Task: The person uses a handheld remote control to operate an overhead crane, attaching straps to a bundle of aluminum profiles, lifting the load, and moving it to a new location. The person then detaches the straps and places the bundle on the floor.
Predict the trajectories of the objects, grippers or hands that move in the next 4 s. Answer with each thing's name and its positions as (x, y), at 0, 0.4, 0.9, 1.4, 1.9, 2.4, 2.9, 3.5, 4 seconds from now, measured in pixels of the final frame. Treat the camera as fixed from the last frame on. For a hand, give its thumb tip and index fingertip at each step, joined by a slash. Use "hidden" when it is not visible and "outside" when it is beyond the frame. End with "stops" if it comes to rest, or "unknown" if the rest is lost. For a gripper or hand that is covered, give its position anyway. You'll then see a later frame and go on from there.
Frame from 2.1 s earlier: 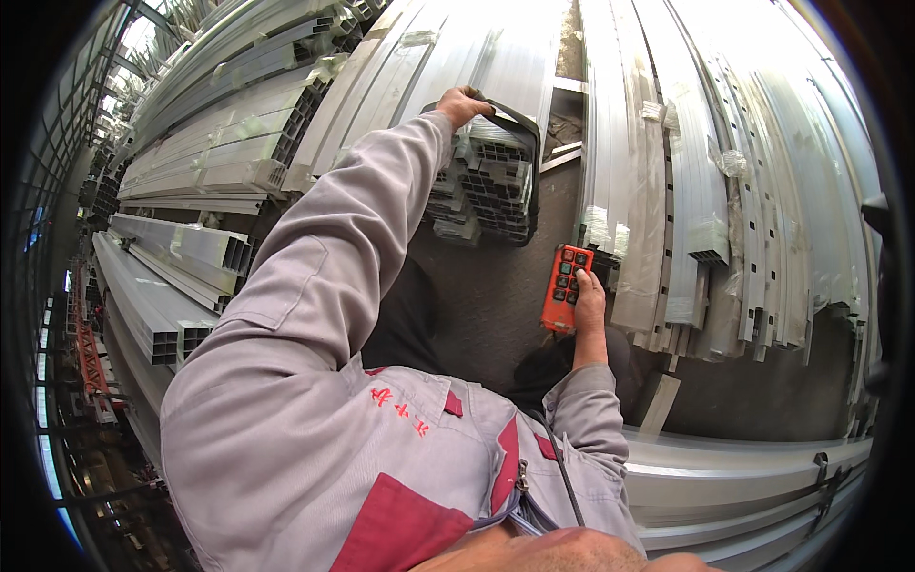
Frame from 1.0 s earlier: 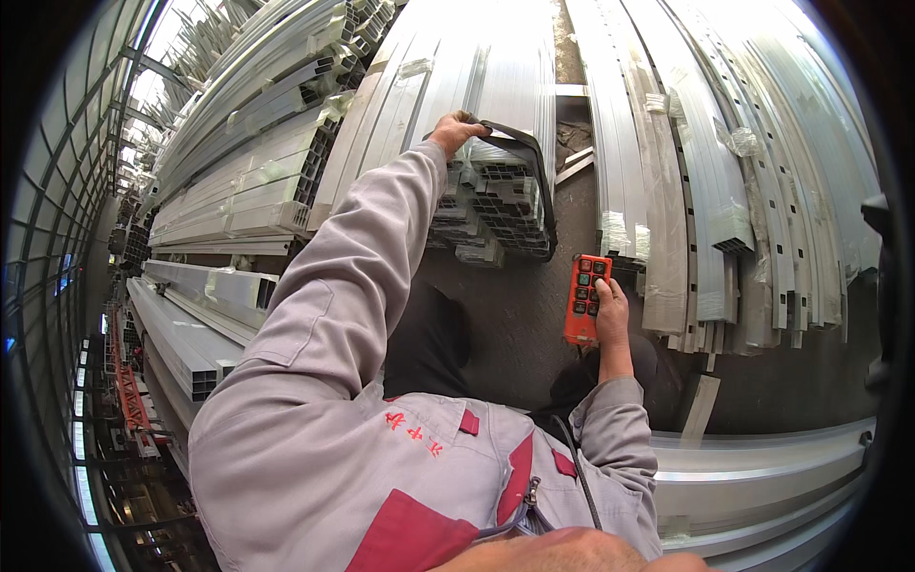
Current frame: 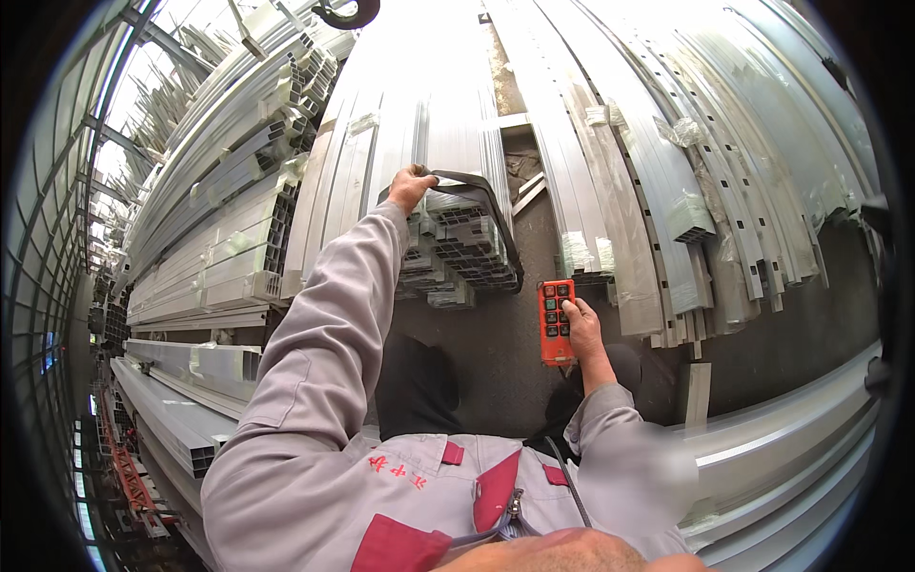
orange crane remote control: (556, 322) (557, 320) (561, 318) (571, 311) (598, 255) (631, 258) (624, 244) (609, 239) (599, 233)
black lifting strap: (469, 180) (467, 180) (471, 178) (470, 179) (471, 184) (471, 192) (468, 199) (478, 196) (384, 201)
crane hook with yellow block: (347, 11) (347, 11) (347, 11) (347, 11) (347, 11) (347, 11) (347, 11) (347, 11) (416, 160)
left hand: (434, 181)/(427, 175) (434, 180)/(428, 175) (438, 183)/(425, 175) (434, 179)/(429, 175) (433, 182)/(425, 178) (421, 185)/(421, 178) (412, 189)/(412, 182) (427, 192)/(415, 191) (444, 188)/(432, 185)
right hand: (566, 301)/(559, 305) (567, 301)/(559, 305) (577, 297)/(566, 296) (585, 290)/(576, 293) (606, 239)/(609, 246) (626, 256)/(638, 250) (623, 244)/(632, 235) (613, 241)/(625, 236) (457, 190)/(469, 127)

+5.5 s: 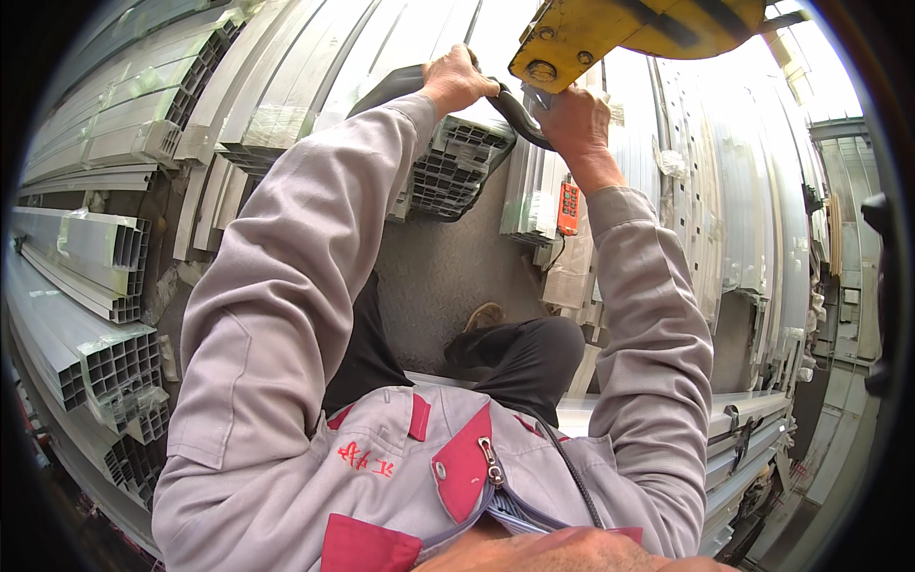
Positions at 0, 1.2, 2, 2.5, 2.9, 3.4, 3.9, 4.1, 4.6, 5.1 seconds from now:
black lifting strap: (397, 82) (395, 89) (505, 136) (507, 133) (449, 58) (456, 60) (457, 46) (451, 58) (502, 114) (505, 122)
crane hook with yellow block: (532, 100) (515, 81) (472, 69) (475, 72) (479, 74) (493, 76) (494, 67) (502, 69) (508, 89) (508, 89)
left hand: (497, 89)/(470, 63) (495, 71)/(470, 50) (446, 55)/(457, 47) (450, 52)/(445, 42) (458, 68)/(452, 47) (463, 79)/(451, 56) (477, 64)/(455, 48) (460, 56)/(450, 54) (444, 59)/(442, 54) (461, 75)/(441, 58)
right hand: (535, 102)/(553, 93) (521, 90)/(534, 72) (473, 75)/(476, 68) (483, 69)/(477, 52) (480, 68)/(476, 58) (486, 65)/(485, 58) (487, 59)/(485, 50) (501, 73)/(500, 49) (589, 228)/(599, 218) (556, 216)/(565, 214)

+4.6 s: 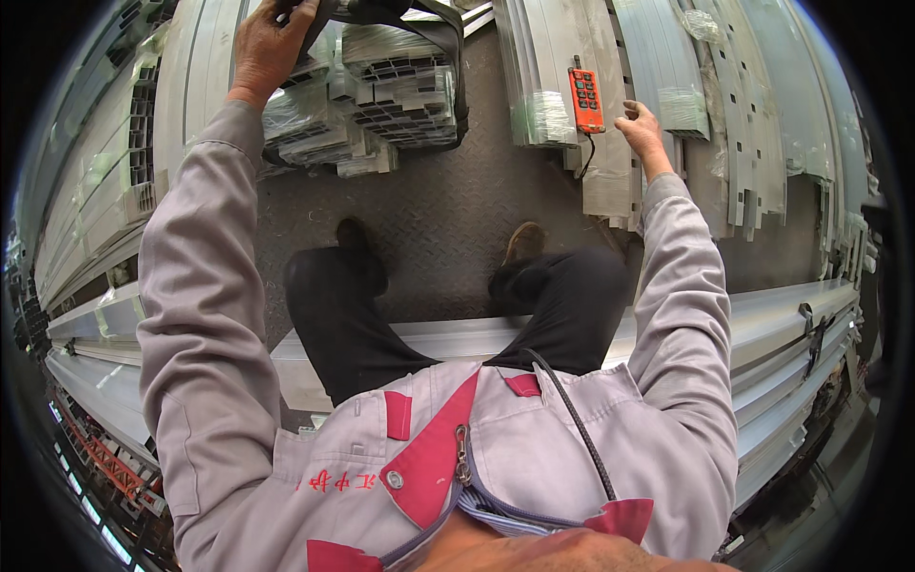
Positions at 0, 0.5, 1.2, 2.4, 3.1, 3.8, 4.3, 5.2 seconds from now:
orange crane remote control: (586, 100) (583, 93) (613, 210) (567, 199) (579, 204) (579, 201) (576, 206) (612, 201)
black lifting strap: (433, 20) (448, 35) (432, 7) (308, 13) (266, 45) (293, 31) (297, 28) outside
left hand: outside (343, 5)/outside outside (241, 64)/(243, 66) (246, 72)/(244, 70) (266, 86)/(241, 69) (269, 95)/(254, 92) (152, 63)/(153, 58)
right hand: (619, 119)/(629, 103) (575, 110)/(587, 104) (615, 155)/(602, 134) (610, 130)/(586, 112) (596, 124)/(568, 122) (600, 123)/(575, 123) (601, 126)/(575, 121) (593, 105)/(560, 123)

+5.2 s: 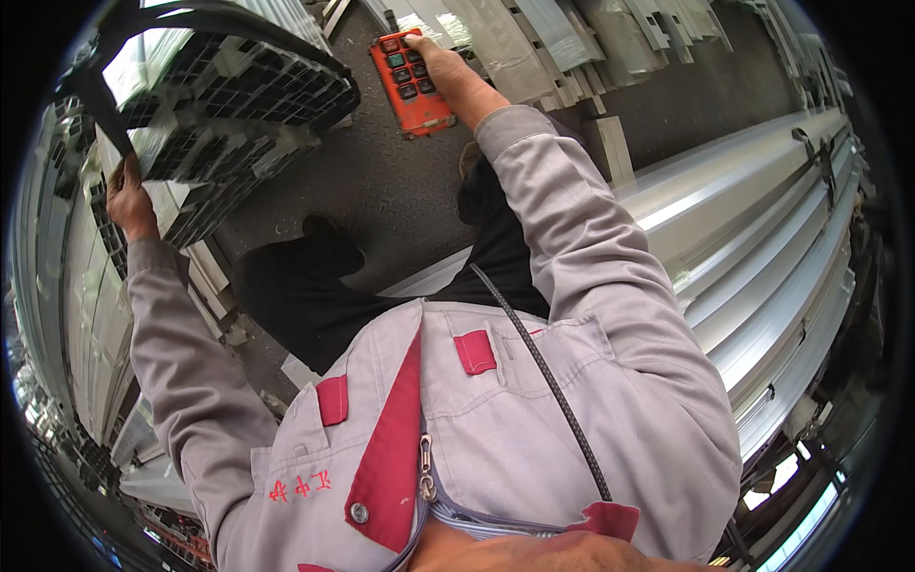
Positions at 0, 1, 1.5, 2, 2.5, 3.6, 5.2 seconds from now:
orange crane remote control: (412, 83) (443, 105) (471, 137) (468, 154) (481, 141) (484, 142) (471, 155)
black lifting strap: (100, 103) (159, 34) outside hidden hidden hidden hidden
bundle of square aluminum profiles: (222, 114) (222, 114) (222, 98) (223, 98) (234, 94) stops
left hand: (130, 159)/(128, 157) (139, 134)/(136, 137) (147, 131)/(126, 132) (162, 156)/(142, 156) (172, 158)/(150, 171) (170, 210)/(160, 219) (197, 176)/(173, 181)
right hand: (412, 39)/(402, 61) (456, 64)/(433, 76) (472, 105)/(456, 115) (467, 123)/(452, 133) (479, 114)/(460, 121) (478, 115)/(463, 124) (462, 129)/(450, 139)

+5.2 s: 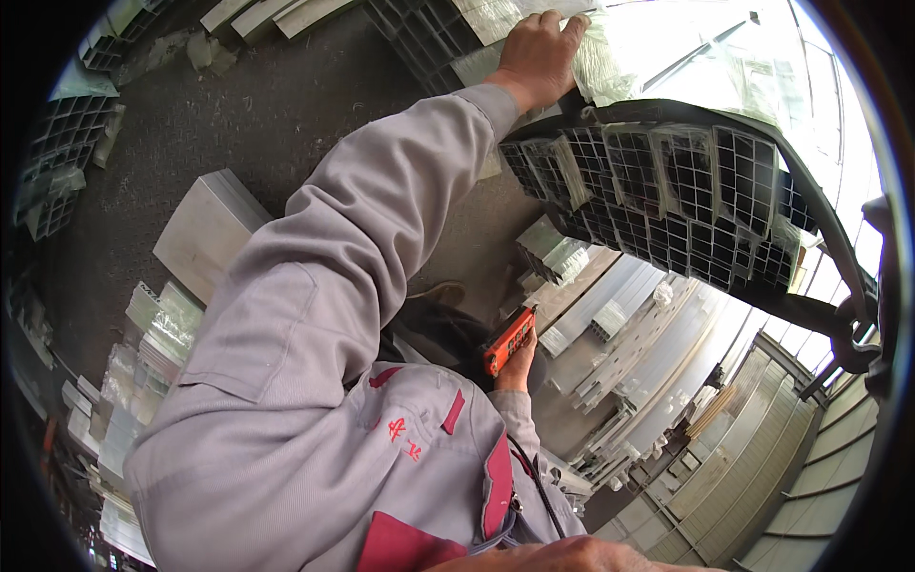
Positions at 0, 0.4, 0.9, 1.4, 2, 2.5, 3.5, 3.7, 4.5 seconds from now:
orange crane remote control: (510, 339) (507, 337) (504, 337) (505, 345) (503, 343) (508, 353) (490, 344) (487, 342) (501, 338)
black lifting strap: (779, 143) (779, 143) (779, 143) (786, 143) (781, 135) (799, 177) (809, 208) (793, 211) (789, 203)
bundle of square aluminum profiles: (669, 197) (669, 197) (669, 197) (687, 207) (685, 206) (674, 208) (679, 213) (684, 212) (688, 203)
left hand: (565, 55)/(580, 25) (564, 80)/(560, 40) (565, 150)/(556, 125) (694, 169)/(683, 95) (684, 156)/(663, 117) (689, 162)/(676, 129) (683, 175)/(680, 122) (674, 170)/(679, 117) (664, 161)/(659, 102)
right hand: (533, 326)/(521, 317) (530, 322)/(518, 312) (529, 322)/(514, 315) (531, 328)/(515, 319) (526, 325)/(510, 317) (535, 323)/(519, 312) (527, 309)/(510, 301) (522, 295)/(505, 288) (529, 324)/(513, 316)

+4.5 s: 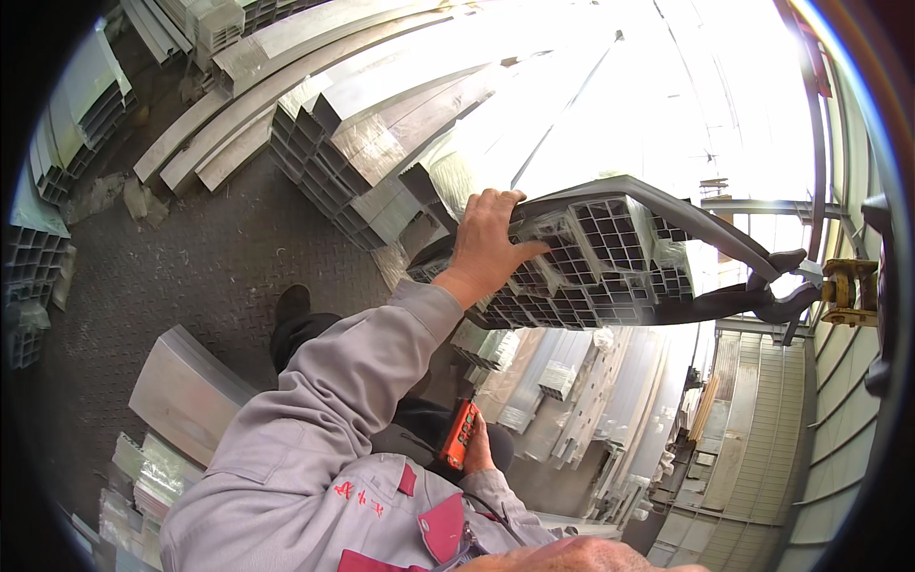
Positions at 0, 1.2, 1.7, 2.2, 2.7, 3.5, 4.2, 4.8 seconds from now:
black lifting strap: (679, 212) (673, 214) (692, 299) (621, 127) (657, 107) (664, 174) stops
bundle of square aluminum profiles: (579, 265) (581, 272) (575, 276) (552, 254) (548, 238) (557, 266) stops
left hand: (540, 246)/(523, 197) (553, 252)/(538, 203) (542, 236)/(537, 197) (510, 204)/(493, 177) (497, 182)/(471, 157) (419, 206)/(412, 194) (434, 215)/(446, 192) (405, 36)/(402, 45)

